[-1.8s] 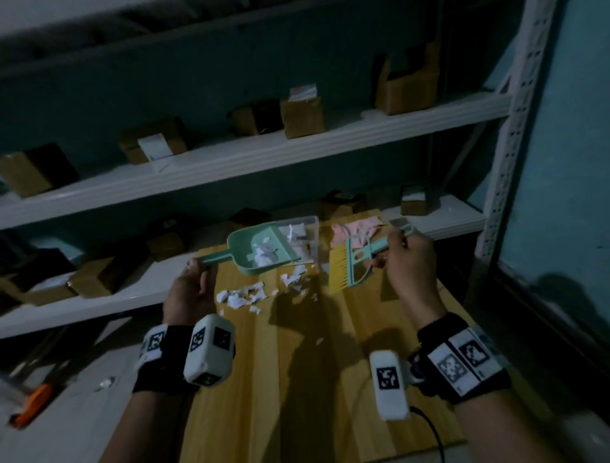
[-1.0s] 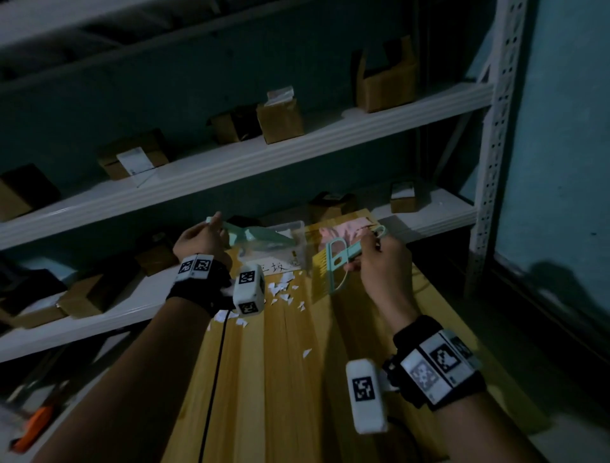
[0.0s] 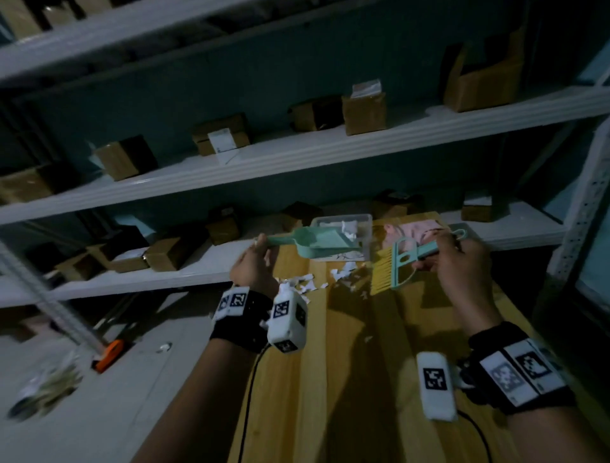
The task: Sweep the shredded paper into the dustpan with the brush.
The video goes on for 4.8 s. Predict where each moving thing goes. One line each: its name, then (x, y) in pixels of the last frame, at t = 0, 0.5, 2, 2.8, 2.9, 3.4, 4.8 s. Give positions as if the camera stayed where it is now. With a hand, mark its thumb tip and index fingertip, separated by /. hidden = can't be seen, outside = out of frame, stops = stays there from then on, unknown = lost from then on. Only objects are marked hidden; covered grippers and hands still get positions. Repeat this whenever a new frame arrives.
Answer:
mint green dustpan: (319, 242) (262, 264) (242, 272) (281, 298) (283, 306) (311, 317) (320, 293)
mint hand brush with yellow bristles: (402, 261) (358, 287) (338, 291) (385, 271) (408, 269) (387, 261) (411, 261)
white shredded paper scraps: (324, 278) (324, 278) (359, 276) (367, 308) (367, 308) (367, 308) (321, 294)
left hand: (265, 235)/(266, 238) (202, 281)/(206, 280) (182, 288)/(191, 286) (225, 286)/(228, 286) (230, 286)/(231, 287) (254, 290)/(261, 287) (265, 298)/(268, 295)
right hand: (442, 232)/(432, 235) (380, 260)/(376, 261) (352, 278)/(357, 273) (407, 244)/(404, 253) (418, 238)/(426, 250) (383, 267)/(386, 272) (432, 241)/(430, 245)

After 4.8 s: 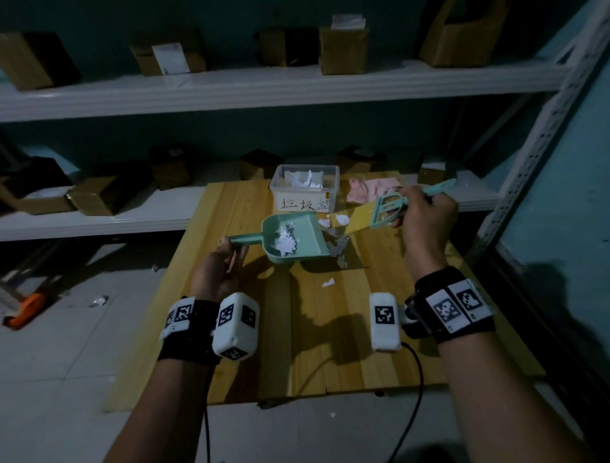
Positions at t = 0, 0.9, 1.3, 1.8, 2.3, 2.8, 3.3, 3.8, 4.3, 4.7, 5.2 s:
mint green dustpan: (289, 238) (311, 168) (317, 157) (302, 167) (258, 222) (225, 223) (230, 225) (236, 231) (239, 255) (268, 263) (296, 262)
mint hand brush with yellow bristles: (383, 208) (394, 209) (403, 212) (405, 212) (389, 189) (379, 210) (325, 232) (331, 226) (371, 232) (343, 239) (327, 241)
white shredded paper scraps: (288, 241) (338, 238) (338, 238) (338, 238) (338, 238) (338, 238) (330, 247) (330, 266) (330, 266) (330, 267) (311, 264)
left hand: (229, 240)/(233, 237) (285, 129)/(274, 137) (300, 110)/(288, 115) (243, 154)/(246, 154) (195, 222)/(196, 227) (157, 228)/(159, 229) (163, 228)/(164, 230) (166, 229)/(174, 229) (174, 231)/(183, 228) (213, 236)/(215, 235) (247, 238)/(249, 239)
right hand: (407, 188)/(403, 193) (420, 183)/(416, 186) (424, 181)/(422, 184) (436, 185)/(427, 191) (407, 189)/(403, 181) (385, 215)/(379, 207) (334, 240)/(326, 227) (345, 221)/(331, 221) (362, 212)/(370, 226) (332, 220)/(332, 223) (320, 212)/(319, 215)

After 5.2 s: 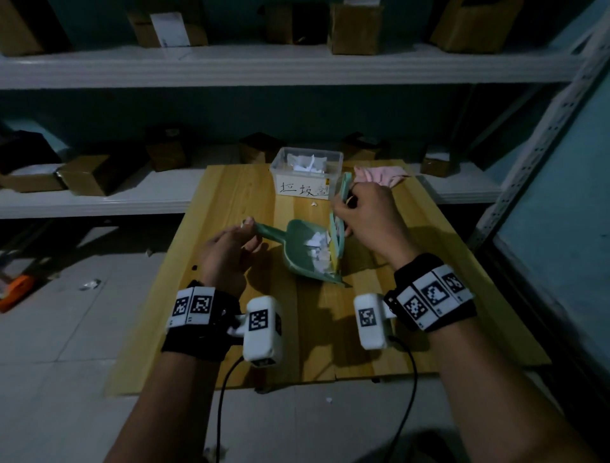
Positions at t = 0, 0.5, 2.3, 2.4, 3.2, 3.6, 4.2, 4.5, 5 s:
mint green dustpan: (305, 248) (301, 232) (311, 140) (312, 137) (304, 129) (259, 173) (213, 202) stops
mint hand brush with yellow bristles: (337, 227) (392, 198) (394, 204) (395, 202) (399, 203) (373, 197) (321, 215) (273, 229) (346, 231)
white shredded paper scraps: (319, 251) (312, 238) (307, 164) stops
left hand: (254, 222)/(256, 223) (238, 219)/(246, 225) (264, 94)/(253, 117) (269, 94)/(255, 115) (269, 86)/(255, 98) (196, 163)/(211, 166) (129, 221)/(147, 223) (131, 215)/(148, 223) (140, 212)/(154, 220)
right hand: (332, 197)/(330, 201) (413, 167)/(406, 173) (409, 170)/(406, 176) (409, 169)/(405, 175) (415, 169)/(410, 172) (400, 168)/(398, 171) (337, 195)/(334, 197) (288, 216)/(287, 212) (355, 209)/(356, 211)

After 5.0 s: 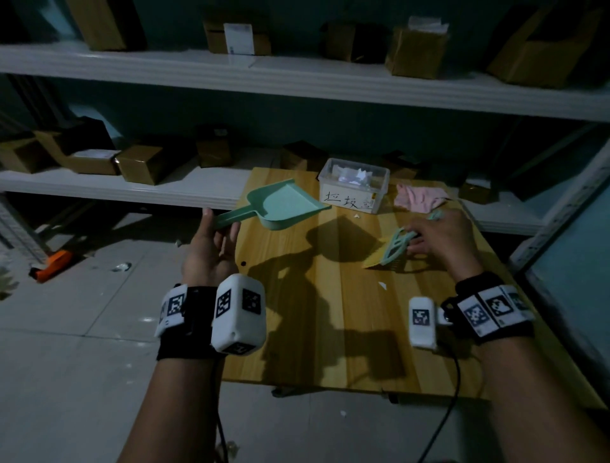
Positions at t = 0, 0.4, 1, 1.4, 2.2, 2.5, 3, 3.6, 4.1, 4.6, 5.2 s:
mint green dustpan: (281, 204) (282, 206) (284, 197) (288, 197) (313, 212) (318, 221) (322, 243) (327, 247) (344, 257) (362, 261) (360, 262)
mint hand brush with yellow bristles: (396, 246) (400, 204) (347, 206) (368, 239) (402, 238) (399, 263) (434, 243) (418, 267) (431, 258) (398, 254) (407, 245)
left hand: (214, 205)/(221, 214) (214, 206)/(223, 215) (216, 202)/(227, 209) (222, 198)/(231, 204) (248, 206)/(256, 212) (254, 211)/(261, 217) (264, 213)/(266, 223) (269, 214)/(273, 222) (295, 219)/(296, 227) (314, 222)/(313, 230) (310, 224)/(309, 234)
right hand: (407, 226)/(408, 228) (422, 194)/(418, 191) (358, 206)/(355, 197) (377, 235)/(379, 233) (431, 213)/(428, 216) (414, 228)/(415, 237) (448, 202)/(445, 214) (427, 223)/(426, 235) (421, 226)/(425, 239) (401, 217)/(402, 226) (409, 216)/(407, 221)

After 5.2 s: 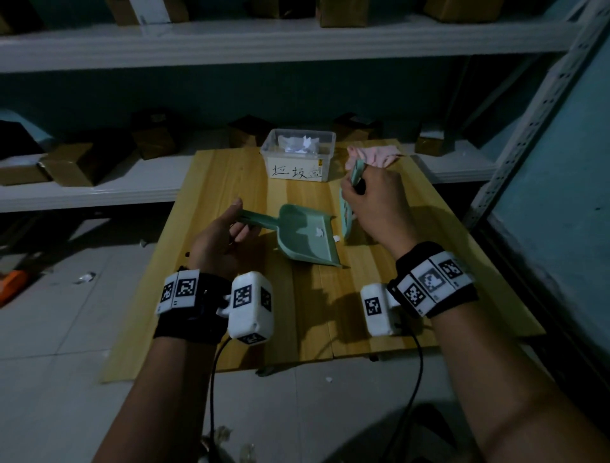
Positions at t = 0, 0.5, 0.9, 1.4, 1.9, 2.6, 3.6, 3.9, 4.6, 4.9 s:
mint green dustpan: (304, 233) (300, 232) (297, 229) (259, 195) (288, 189) (286, 189) (286, 193) (286, 166) (297, 123) (304, 117)
mint hand brush with yellow bristles: (347, 208) (359, 199) (339, 221) (374, 185) (353, 175) (358, 181) (373, 175) (373, 179) (389, 172) (392, 170)
left hand: (244, 201)/(247, 212) (239, 201)/(243, 212) (237, 205)/(242, 214) (194, 202)/(197, 209) (224, 196)/(227, 199) (221, 199)/(224, 204) (223, 201)/(228, 205) (223, 157)/(226, 167) (256, 80)/(247, 96) (278, 54)/(267, 74)
right hand: (344, 177)/(344, 183) (365, 159)/(363, 175) (349, 177)/(345, 186) (400, 149)/(398, 151) (388, 147)/(380, 152) (390, 149)/(384, 153) (406, 148)/(401, 149) (404, 152)/(399, 154) (421, 145)/(416, 149) (418, 140)/(413, 145)

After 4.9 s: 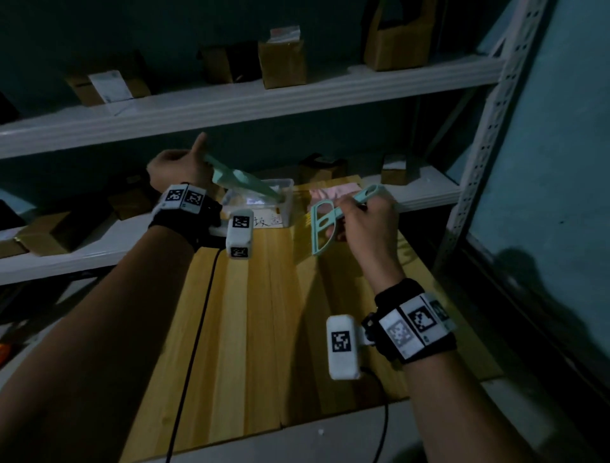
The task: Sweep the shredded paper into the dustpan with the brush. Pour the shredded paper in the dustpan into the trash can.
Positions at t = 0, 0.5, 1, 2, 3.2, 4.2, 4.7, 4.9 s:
mint green dustpan: (240, 179) (241, 177) (238, 182) (248, 264) (270, 324) (278, 313) (232, 278) (207, 260)
mint hand brush with yellow bristles: (325, 221) (321, 225) (319, 226) (298, 224) (263, 319) (276, 314) (233, 275) (207, 257)
left hand: (205, 129)/(197, 147) (203, 127)/(197, 141) (192, 133)/(191, 143) (182, 283)/(188, 286) (208, 292)/(211, 303) (211, 305)/(212, 303) (177, 282)/(172, 285) (140, 274)/(143, 275)
right hand: (344, 192)/(342, 196) (334, 195)/(333, 200) (332, 195)/(331, 201) (329, 194)/(328, 196) (230, 319)/(237, 302) (254, 306)/(253, 303) (274, 258)/(270, 256) (290, 240)/(287, 242)

